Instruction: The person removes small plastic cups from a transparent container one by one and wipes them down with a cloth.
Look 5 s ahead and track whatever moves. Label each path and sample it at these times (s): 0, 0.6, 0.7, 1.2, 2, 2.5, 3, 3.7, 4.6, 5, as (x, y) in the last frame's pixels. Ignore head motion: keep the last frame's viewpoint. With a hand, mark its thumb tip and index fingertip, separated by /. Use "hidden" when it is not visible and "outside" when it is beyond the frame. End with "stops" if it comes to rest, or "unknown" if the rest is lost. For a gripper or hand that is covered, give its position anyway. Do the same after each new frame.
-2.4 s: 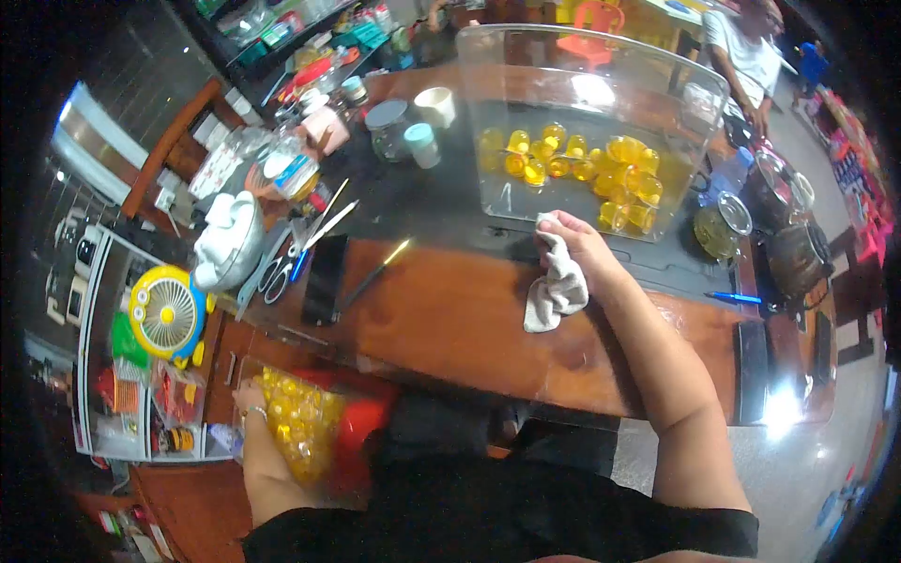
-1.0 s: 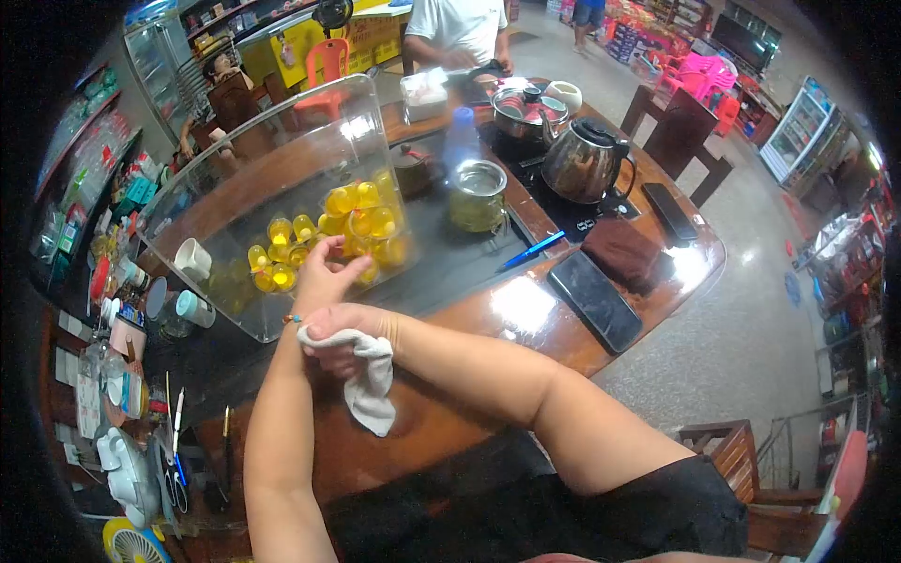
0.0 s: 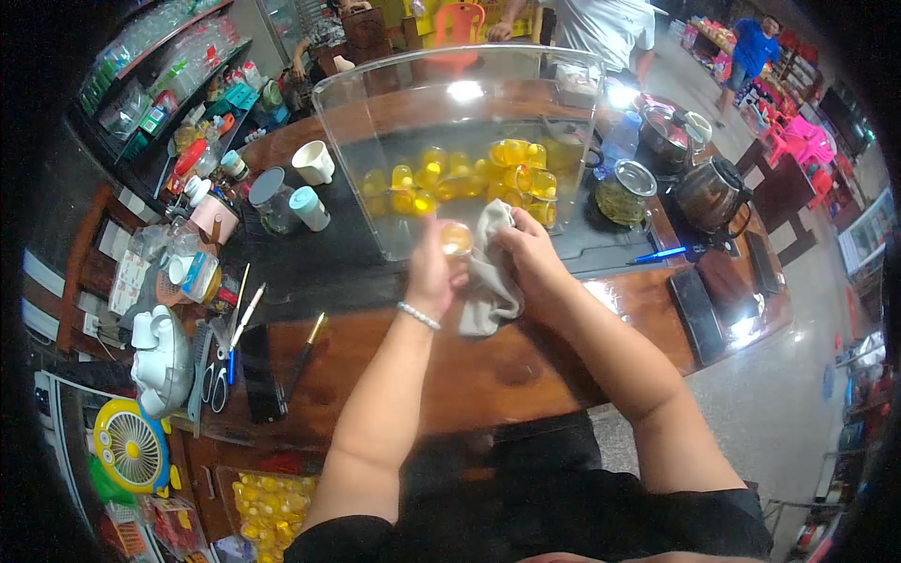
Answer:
light grey cloth: (490, 274) (480, 301) (488, 295) (490, 301) (494, 300) (489, 305) (489, 311) (493, 308) (485, 306) (491, 276)
small yellow plastic cup: (455, 241) (471, 241) (473, 242) (485, 246) (473, 238) (485, 228) (483, 235) (479, 239) (444, 231) (471, 243)
left hand: (424, 215)/(461, 231) (453, 223)/(476, 239) (468, 228)/(484, 242) (466, 227)/(490, 237) (450, 220)/(481, 215) (464, 221)/(483, 220) (456, 217)/(483, 230) (466, 221)/(485, 231) (423, 215)/(447, 210) (442, 221)/(473, 222)
right hand: (496, 230)/(487, 217) (481, 249)/(482, 242) (486, 246)/(491, 231) (481, 258)/(470, 225) (504, 222)/(476, 222) (480, 253)/(477, 217) (476, 260)/(471, 231) (494, 243)/(489, 228) (484, 270)/(482, 217) (506, 231)/(496, 206)

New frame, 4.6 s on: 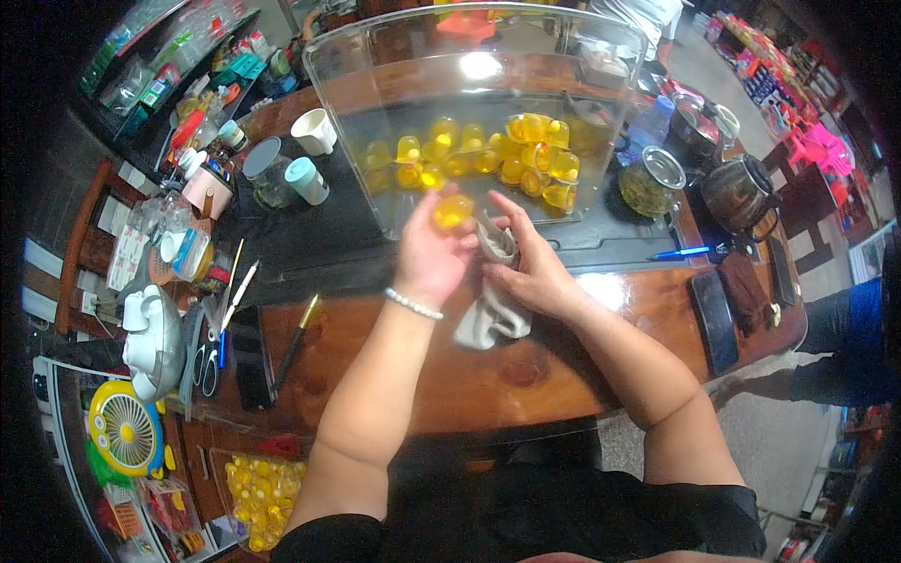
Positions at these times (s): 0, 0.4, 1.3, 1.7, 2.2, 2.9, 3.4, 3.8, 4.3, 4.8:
light grey cloth: (494, 298) (503, 266) (495, 292) (506, 284) (515, 302) (505, 307) (509, 304) (508, 301) (512, 280) (518, 260)
small yellow plastic cup: (452, 214) (482, 229) (480, 224) (486, 218) (497, 233) (195, 442) hidden hidden hidden hidden
small yellow plastic cup: (431, 176) (431, 176) (431, 176) (431, 176) (431, 176) (431, 176) (431, 176) (431, 176) (434, 159) (488, 213)
left hand: (428, 193)/(457, 188) (450, 201)/(485, 203) (490, 216)/(479, 182) (491, 214)/(486, 185) (479, 210)/(505, 192) (199, 429)/(184, 422) (230, 473)/(223, 479) (217, 395)/(216, 390) (445, 179)/(440, 163) (467, 191)/(491, 206)
right hand: (495, 258)/(496, 198) (522, 216)/(512, 186) (497, 233)/(474, 227) (506, 229)/(495, 228) (536, 211)/(491, 253) (492, 237)/(484, 257) (487, 246)/(479, 260) (491, 239)/(479, 258) (523, 207)/(496, 234) (532, 210)/(516, 203)

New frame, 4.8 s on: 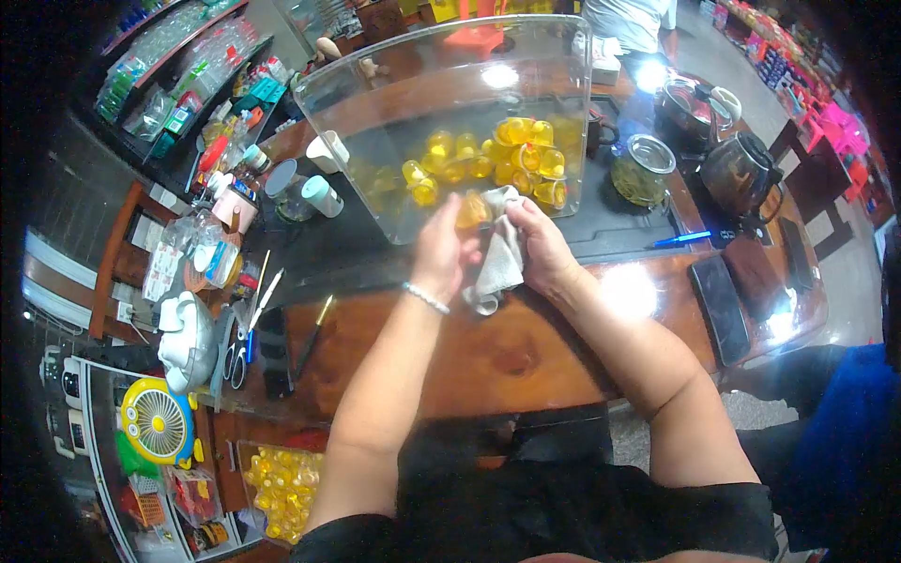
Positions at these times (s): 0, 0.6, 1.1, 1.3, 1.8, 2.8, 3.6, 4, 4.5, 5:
light grey cloth: (500, 253) (498, 263) (495, 262) (496, 265) (501, 264) (495, 272) (506, 257) (504, 269) (512, 267) (501, 282)
small yellow plastic cup: (472, 213) (478, 228) (480, 239) (468, 222) (483, 214) (484, 203) (483, 219) (489, 217) (497, 216) (452, 233)
left hand: (449, 194)/(473, 206) (452, 205)/(481, 213) (460, 206)/(488, 209) (450, 204)/(478, 206) (462, 204)/(473, 186) (486, 224)/(479, 207) (484, 217)/(481, 194) (488, 229)/(494, 203) (473, 215)/(481, 198) (458, 212)/(458, 200)
right hand: (509, 206)/(495, 201) (489, 221)/(489, 205) (492, 215)/(486, 210) (483, 229)/(476, 210) (490, 213)/(480, 209) (507, 198)/(478, 202) (514, 195)/(500, 195) (495, 212)/(489, 201) (511, 201)/(500, 199) (486, 229)/(483, 221)

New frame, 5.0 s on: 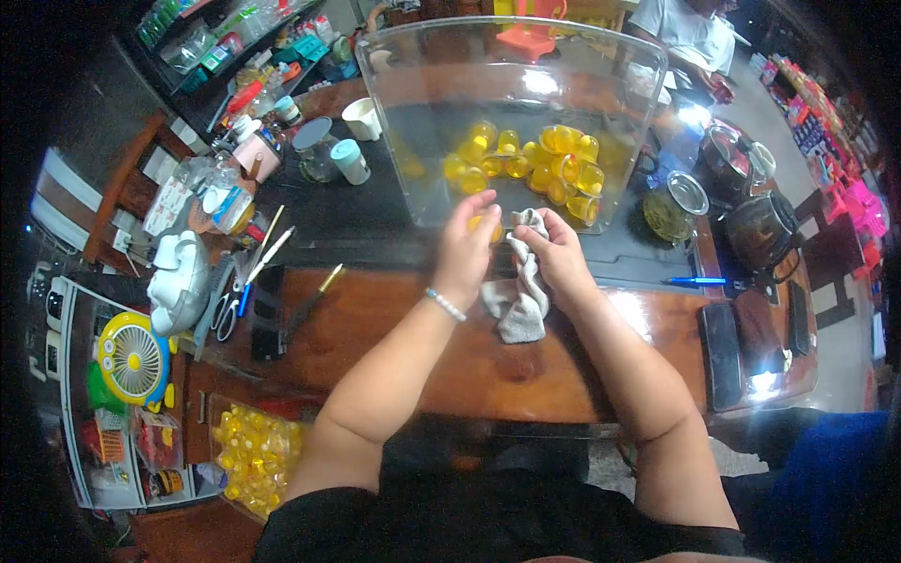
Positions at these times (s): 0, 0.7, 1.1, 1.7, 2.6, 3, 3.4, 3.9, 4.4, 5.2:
light grey cloth: (522, 286) (517, 292) (517, 291) (518, 291) (522, 275) (530, 246) (524, 253) (521, 261) (521, 268) (522, 281)
small yellow plastic cup: (559, 139) (559, 139) (559, 139) (559, 139) (566, 131) (494, 193) (496, 198) (498, 204) (501, 211) (515, 240)
left hand: (496, 207)/(496, 194) (212, 469)/(212, 479) (229, 483)/(224, 496) (236, 470)/(224, 476) (579, 136)/(564, 119) (477, 193)/(486, 183) (503, 215)/(524, 211) (512, 217)/(531, 208) (482, 196)/(521, 200) (520, 223)/(537, 227)
right hand: (518, 230)/(516, 221) (509, 236)/(506, 233) (508, 238)/(505, 231) (514, 231)/(509, 227) (524, 239)/(520, 213) (555, 201)/(542, 194) (528, 215)/(517, 196) (530, 215)/(511, 205) (521, 225)/(508, 196) (536, 215)/(506, 210)

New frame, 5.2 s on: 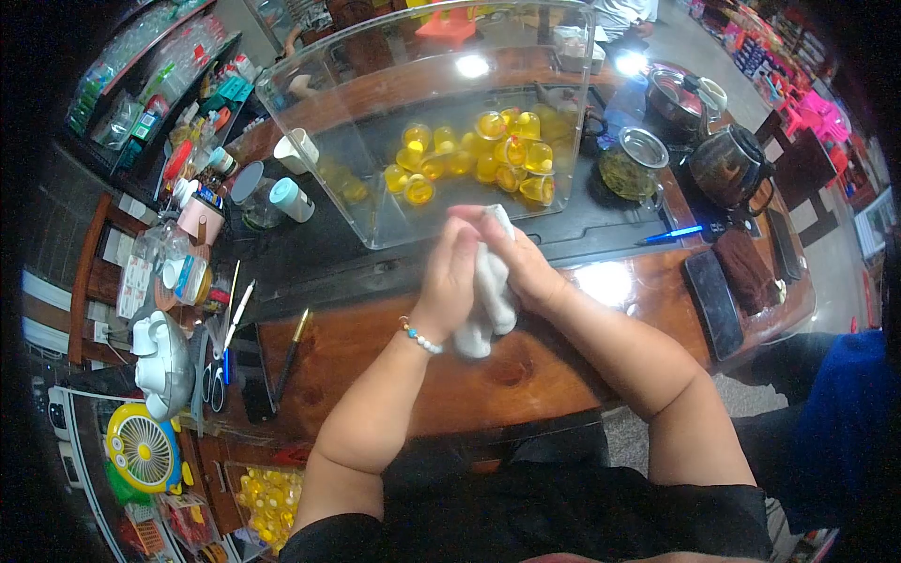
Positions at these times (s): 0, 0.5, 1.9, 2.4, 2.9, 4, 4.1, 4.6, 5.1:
light grey cloth: (489, 287) (493, 286) (494, 289) (502, 300) (494, 297) (493, 320) (493, 321) (493, 322) (493, 309)
small yellow plastic cup: (471, 245) (485, 262) (494, 253) (501, 244) (495, 241) (313, 411) (243, 437) hidden hidden
left hand: (470, 229)/(491, 226) (478, 243)/(475, 236) (495, 239)/(488, 232) (494, 243)/(496, 221) (691, 459)/(718, 438) (338, 402)/(301, 374) (254, 432)/(227, 409) (263, 495)/(246, 493) (330, 333)/(322, 304)
right hand: (485, 216)/(455, 216) (511, 198)/(484, 205) (500, 199)/(489, 217) (513, 194)/(481, 222) (500, 193)/(474, 226) (463, 234)/(470, 264) (464, 235)/(469, 264) (464, 234)/(467, 259) (484, 206)/(467, 240)

